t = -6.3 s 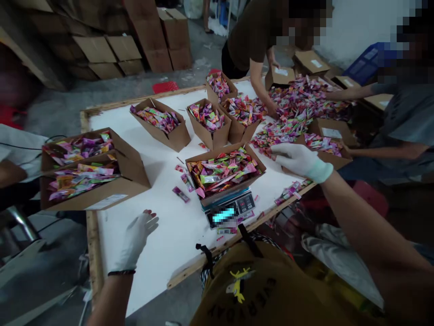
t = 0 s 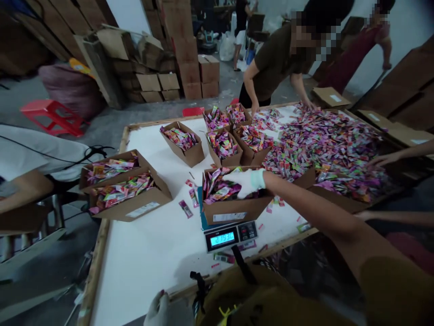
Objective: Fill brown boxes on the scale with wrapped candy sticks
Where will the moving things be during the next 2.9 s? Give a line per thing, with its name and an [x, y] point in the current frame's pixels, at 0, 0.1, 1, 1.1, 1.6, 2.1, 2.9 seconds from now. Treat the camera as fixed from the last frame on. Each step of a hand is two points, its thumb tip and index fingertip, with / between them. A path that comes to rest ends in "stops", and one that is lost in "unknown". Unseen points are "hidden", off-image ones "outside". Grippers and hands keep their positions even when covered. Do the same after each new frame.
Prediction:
handful of wrapped candy sticks: hidden hidden hidden [223, 181] [272, 144] [286, 156] [232, 175]

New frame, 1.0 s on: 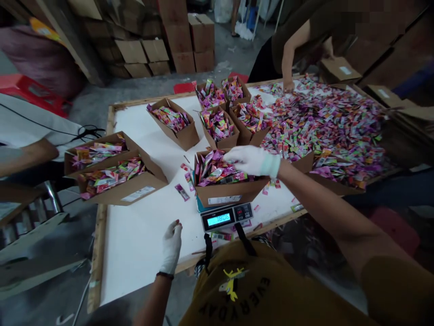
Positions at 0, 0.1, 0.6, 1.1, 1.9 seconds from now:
handful of wrapped candy sticks: hidden [216, 165] [270, 123] [285, 136] [225, 158]
left hand: [179, 225]/[179, 221] [179, 227]/[180, 223] [174, 227]/[173, 225] [179, 163]/[178, 159] [211, 152]/[213, 150]
right hand: [232, 167]/[221, 162] [225, 174]/[216, 171] [271, 135]/[268, 131] [288, 147]/[284, 142] [237, 163]/[230, 159]

